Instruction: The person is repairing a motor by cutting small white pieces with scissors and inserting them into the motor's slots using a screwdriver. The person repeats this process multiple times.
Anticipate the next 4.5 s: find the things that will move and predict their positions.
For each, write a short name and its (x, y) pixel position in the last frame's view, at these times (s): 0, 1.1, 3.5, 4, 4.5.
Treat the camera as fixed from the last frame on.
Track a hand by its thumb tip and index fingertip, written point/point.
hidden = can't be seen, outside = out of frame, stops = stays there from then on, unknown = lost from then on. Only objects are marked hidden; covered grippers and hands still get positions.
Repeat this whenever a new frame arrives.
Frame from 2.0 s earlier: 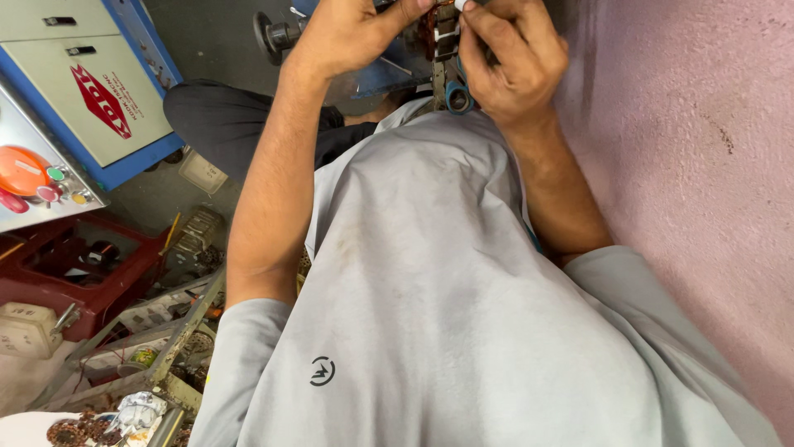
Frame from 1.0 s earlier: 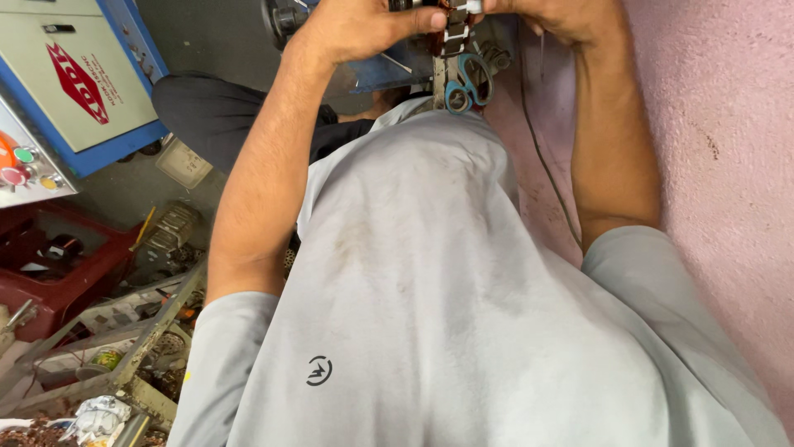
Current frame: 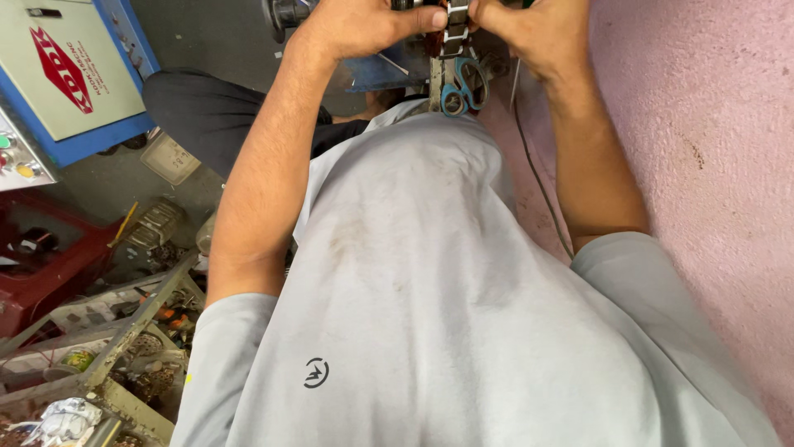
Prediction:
green-handled screwdriver: (521, 43) (530, 44) hidden (511, 12) hidden
small white insulation piece: (459, 3) (456, 20) hidden (459, 14) (459, 14)
left hand: (441, 20)/(421, 9) (442, 29)/outside unknown
right hand: outside (472, 15)/(477, 1) (498, 7)/outside (512, 1)/outside (538, 9)/(653, 5)

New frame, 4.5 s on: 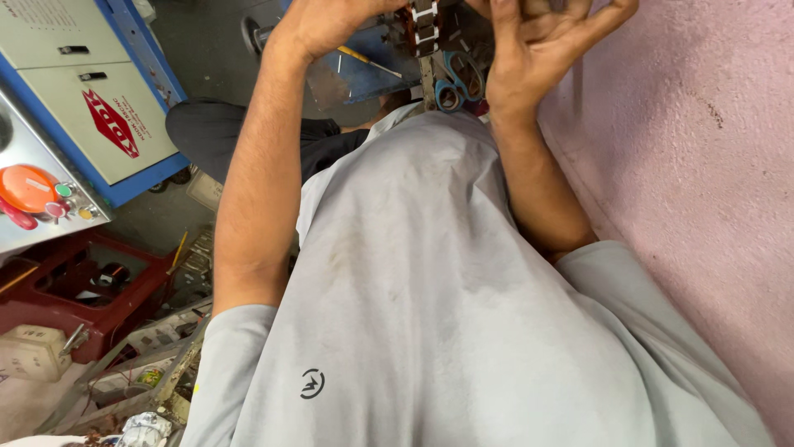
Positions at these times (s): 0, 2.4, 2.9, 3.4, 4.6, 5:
blue-handled scissors: (449, 77) (449, 77) (449, 77) (449, 77) (443, 56) (417, 83)
green-handled screwdriver: hidden outside hidden hidden hidden (429, 145)
small white insulation piece: hidden hidden hidden hidden (257, 123) (176, 128)
copper-wound motor stator: (424, 17) hidden (397, 7) stops

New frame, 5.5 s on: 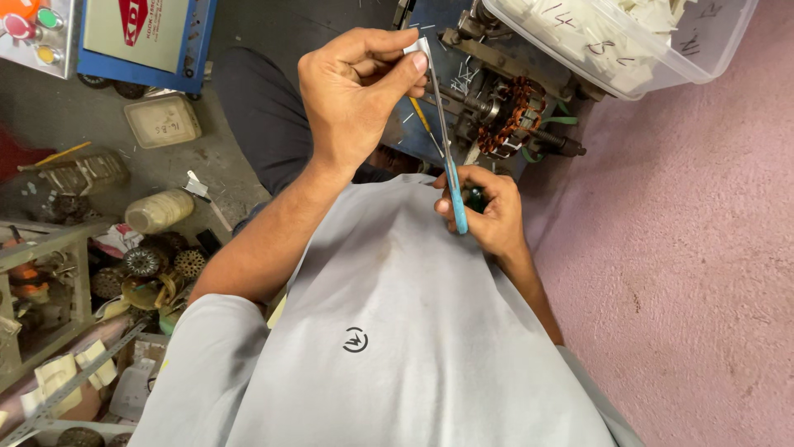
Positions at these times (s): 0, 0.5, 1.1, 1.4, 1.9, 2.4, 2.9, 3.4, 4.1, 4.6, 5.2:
blue-handled scissors: (447, 151) (451, 153) (464, 140) (448, 143) (444, 144) (445, 148) (455, 143) (440, 145) (453, 150) (483, 151) (514, 142)
green-handled screwdriver: (474, 199) (481, 198) (489, 192) (478, 190) (474, 188) (475, 192) (486, 190) (474, 191) (481, 192) (500, 196) (526, 201)
small white insulation piece: (417, 48) (409, 53) (405, 48) (403, 39) (403, 48) (402, 53) (389, 52) (393, 47) (403, 52) (488, 139) (508, 163)
left hand: (420, 56)/(418, 34) (414, 57)/(411, 32) (409, 49)/(406, 30) (405, 45)/(402, 26) (406, 51)/(400, 37) (407, 55)/(400, 41) (394, 50)/(404, 33) (398, 48)/(381, 13) (406, 50)/(378, 10) (481, 129)/(483, 122) (507, 159)/(504, 153)
right hand: (435, 202)/(439, 187) (439, 202)/(443, 185) (449, 196)/(451, 175) (438, 197)/(440, 177) (434, 195)/(437, 174) (434, 199)/(438, 178) (444, 197)/(447, 177) (432, 199)/(435, 179) (441, 199)/(446, 180) (477, 187)/(487, 176) (507, 167)/(519, 164)

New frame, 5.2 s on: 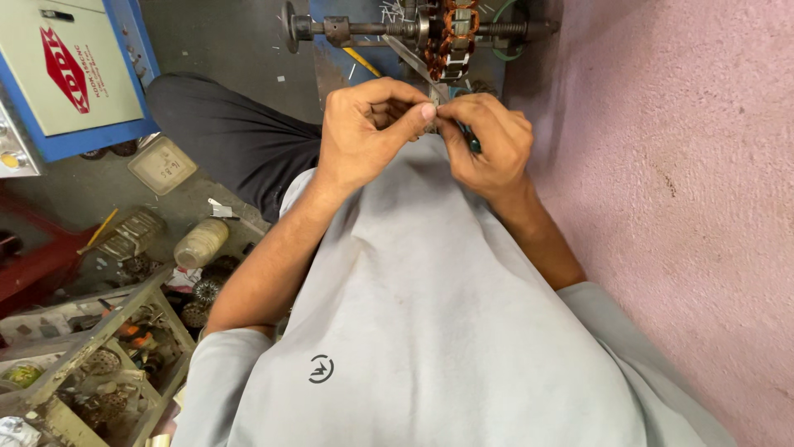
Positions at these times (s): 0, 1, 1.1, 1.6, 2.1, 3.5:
green-handled screwdriver: (473, 142) (483, 124) (487, 122) (479, 132) (487, 135) (505, 120)
small white insulation piece: (435, 109) (433, 105) (442, 111) (439, 111) (439, 111) (466, 86)
left hand: (430, 107)/(428, 100) (424, 103)/(428, 92) (430, 111)/(435, 98) (433, 115)/(433, 105) (433, 114)/(434, 102) (461, 91)/(462, 76)
right hand: (439, 113)/(447, 106) (434, 112)/(447, 96) (440, 105)/(451, 96) (443, 110)/(452, 107) (442, 113)/(452, 101) (469, 92)/(481, 83)

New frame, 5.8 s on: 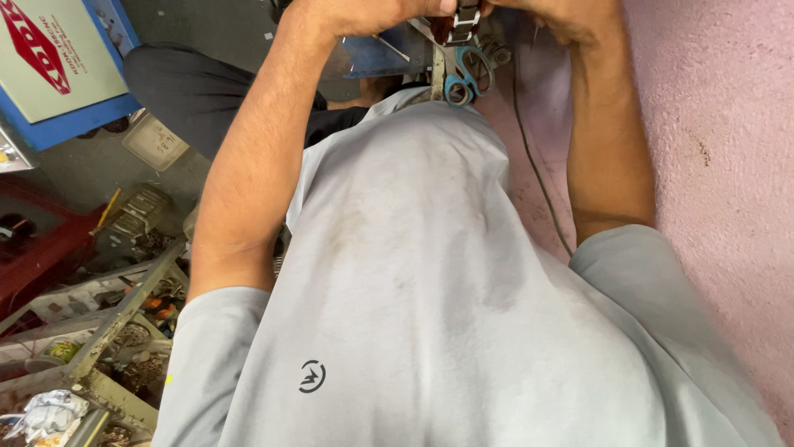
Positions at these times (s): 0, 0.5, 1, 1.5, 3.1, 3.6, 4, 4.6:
green-handled screwdriver: hidden (527, 18) (525, 21) hidden (557, 4) (543, 4) outside outside
left hand: (455, 2)/(448, 12) outside/(443, 13) outside/(444, 1) outside (443, 7)/outside outside/(438, 0) (442, 9)/outside outside
right hand: (486, 11)/(486, 11) outside outside unknown

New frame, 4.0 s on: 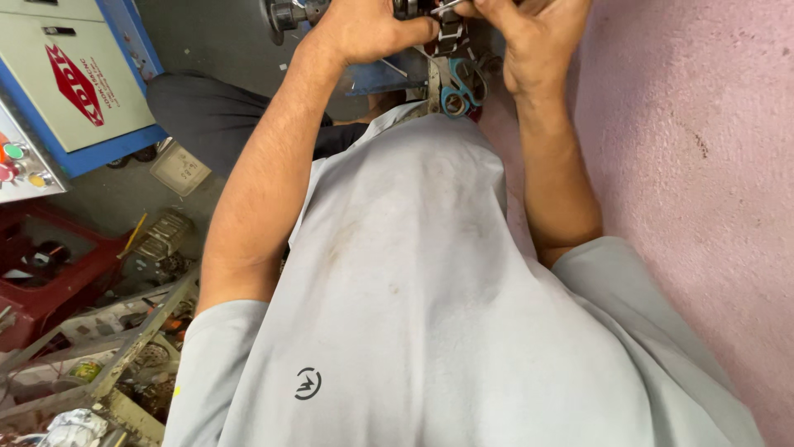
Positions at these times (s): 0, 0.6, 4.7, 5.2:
green-handled screwdriver: (535, 14) (544, 5) (533, 2) (523, 3)
small white insulation piece: (453, 9) (456, 6) outside outside
left hand: (432, 27)/(425, 12) (441, 10)/(435, 9) unknown

